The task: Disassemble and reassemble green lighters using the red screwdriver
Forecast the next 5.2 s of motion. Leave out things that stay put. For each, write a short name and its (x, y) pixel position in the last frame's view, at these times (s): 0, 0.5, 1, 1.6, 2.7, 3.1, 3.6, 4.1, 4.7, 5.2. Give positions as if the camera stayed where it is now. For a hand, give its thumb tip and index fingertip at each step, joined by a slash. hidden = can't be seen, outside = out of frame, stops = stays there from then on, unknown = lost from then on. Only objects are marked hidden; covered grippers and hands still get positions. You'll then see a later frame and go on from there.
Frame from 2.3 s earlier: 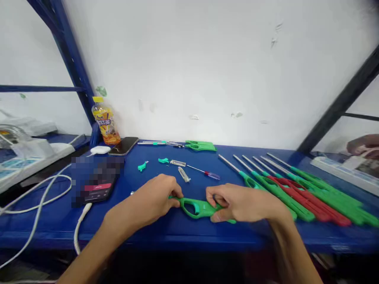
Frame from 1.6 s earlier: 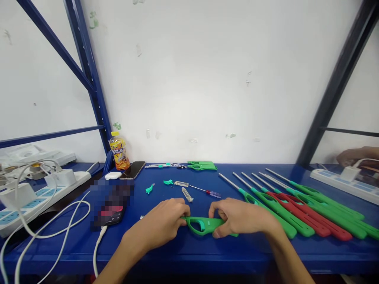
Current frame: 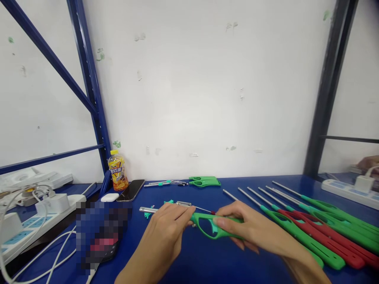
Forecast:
green long-neck lighter: (206, 224) (210, 220) (219, 206) (224, 204) (220, 219) (206, 233) (204, 244) (196, 251) (202, 250) (202, 250)
small screwdriver with red and purple handle: (211, 212) (211, 212) (211, 212) (211, 212) (211, 212) (211, 212) (211, 212) (211, 212) (215, 220) (215, 221)
clear plastic lighter fuel tank: (191, 219) (191, 219) (191, 219) (191, 219) (191, 219) (191, 219) (191, 219) (191, 219) (183, 218) (183, 218)
left hand: (184, 216)/(200, 210) (178, 209)/(192, 208) (184, 211)/(195, 193) (187, 215)/(197, 210) (182, 215)/(195, 201) (187, 239)/(196, 240) (184, 255)/(199, 221) (176, 264)/(188, 224) (191, 227)/(191, 213) (189, 225)/(192, 215)
right hand: (211, 224)/(227, 240) (227, 210)/(201, 199) (225, 243)/(205, 199) (232, 236)/(217, 208) (241, 251)/(217, 226) (233, 238)/(222, 226) (229, 251)/(217, 227) (223, 213)/(216, 210) (228, 227)/(225, 226) (226, 226)/(225, 227)

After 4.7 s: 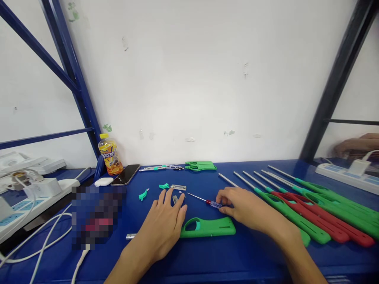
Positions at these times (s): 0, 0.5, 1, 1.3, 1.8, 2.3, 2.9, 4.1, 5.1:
small screwdriver with red and purple handle: (208, 202) (208, 203) (210, 205) (210, 205) (210, 207) (210, 207) (210, 208) (206, 194) (206, 189)
left hand: (183, 208)/(185, 196) (182, 207)/(186, 197) (189, 201)/(192, 208) (184, 213)/(195, 208) (185, 211)/(187, 218) (181, 206)/(185, 212) (181, 209)/(183, 220) (176, 197)/(183, 191) (186, 204)/(192, 201)
right hand: (221, 208)/(218, 207) (219, 207)/(217, 208) (221, 209)/(223, 211) (221, 210)/(224, 211) (222, 210)/(224, 211) (221, 209)/(223, 211) (222, 210)/(224, 212) (218, 189)/(218, 193) (218, 176)/(217, 178)

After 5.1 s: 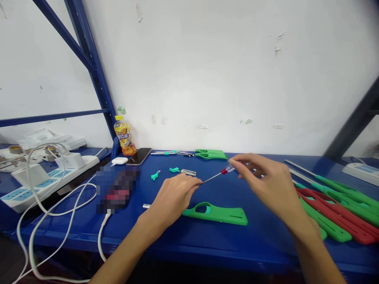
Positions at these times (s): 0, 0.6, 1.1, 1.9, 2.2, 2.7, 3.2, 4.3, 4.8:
green long-neck lighter: (201, 211) (201, 211) (195, 211) (195, 210) (195, 210) (197, 210) (196, 210) (185, 210) (185, 210)
small screwdriver with red and purple handle: (223, 172) (226, 174) (256, 181) (254, 187) (253, 187) (253, 188) (258, 185) (238, 179) (237, 184)
left hand: (196, 186)/(202, 184) (199, 186)/(207, 181) (233, 201)/(245, 191) (237, 211)/(249, 202) (238, 211)/(248, 204) (240, 210)/(248, 206) (243, 219)/(246, 208) (224, 218)/(231, 209) (227, 219)/(233, 210)
right hand: (233, 163)/(231, 165) (233, 164)/(235, 168) (253, 158)/(253, 167) (243, 167)/(252, 181) (241, 168)/(249, 182) (241, 168)/(248, 181) (239, 176)/(256, 188) (221, 166)/(235, 178) (225, 166)/(239, 179)

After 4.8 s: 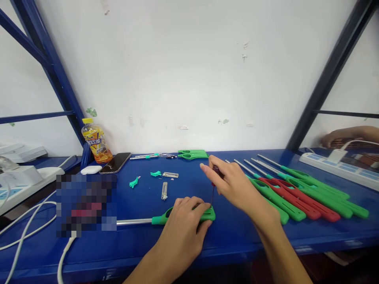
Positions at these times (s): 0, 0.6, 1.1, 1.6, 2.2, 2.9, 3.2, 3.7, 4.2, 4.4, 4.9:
small screwdriver with red and purple handle: (214, 183) (214, 185) (211, 193) (217, 188) (215, 187) (219, 187) (217, 190) stops
left hand: (208, 219)/(214, 208) (207, 217)/(213, 209) (207, 217)/(213, 212) (207, 217)/(214, 210) (204, 218)/(217, 215) (204, 219)/(222, 205) (204, 221)/(223, 204) (204, 220)/(222, 203) (203, 221)/(224, 204) stops
right hand: (202, 167)/(215, 178) (203, 170)/(204, 184) (203, 176)/(200, 194) (204, 176)/(222, 175) (209, 166)/(218, 177) (207, 171)/(227, 174) (217, 163)/(208, 185) (213, 171)/(206, 177) (210, 179)/(212, 182) (215, 177)/(210, 190) (213, 175)/(204, 190)

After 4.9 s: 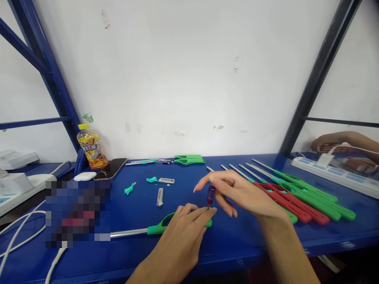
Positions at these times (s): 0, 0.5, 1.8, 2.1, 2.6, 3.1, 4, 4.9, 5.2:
left hand: (201, 226)/(220, 210) (200, 225)/(219, 212) (200, 227)/(219, 215) (199, 227)/(217, 213) (202, 226)/(218, 214) (203, 225)/(219, 217) (203, 225)/(217, 219) (206, 230)/(210, 222) (194, 237)/(201, 219)
right hand: (207, 180)/(199, 196) (201, 189)/(204, 185) (204, 189)/(209, 187) (202, 178)/(222, 181) (209, 173)/(207, 192) (199, 179)/(221, 186) (201, 183)/(223, 190) (198, 188)/(224, 186) (198, 190)/(225, 188)

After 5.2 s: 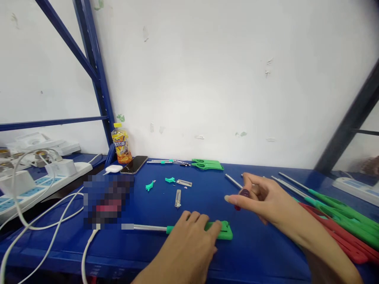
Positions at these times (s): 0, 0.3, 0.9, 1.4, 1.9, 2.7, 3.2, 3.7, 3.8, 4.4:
green long-neck lighter: (182, 230) (183, 227) (180, 210) (183, 204) (207, 209) (236, 166) (239, 167) (233, 164) (222, 170) (204, 197)
small screwdriver with red and purple handle: (238, 205) (246, 195) (225, 199) (228, 205) stops
left hand: (213, 245)/(221, 229) (195, 251)/(215, 220) (200, 212)/(211, 205) (201, 205)/(210, 196) (187, 196)/(202, 192) (214, 238)/(232, 232) (232, 259)/(237, 250) (229, 249)/(239, 241) (212, 222)/(232, 216) (187, 193)/(206, 178)
right hand: (224, 198)/(252, 200) (237, 178)/(260, 190) (232, 201)/(235, 203) (219, 214)/(221, 209) (223, 245)/(206, 209) (237, 183)/(249, 176) (238, 185)/(254, 179) (242, 175)/(248, 175) (251, 169)/(238, 172) (230, 175)/(223, 182)

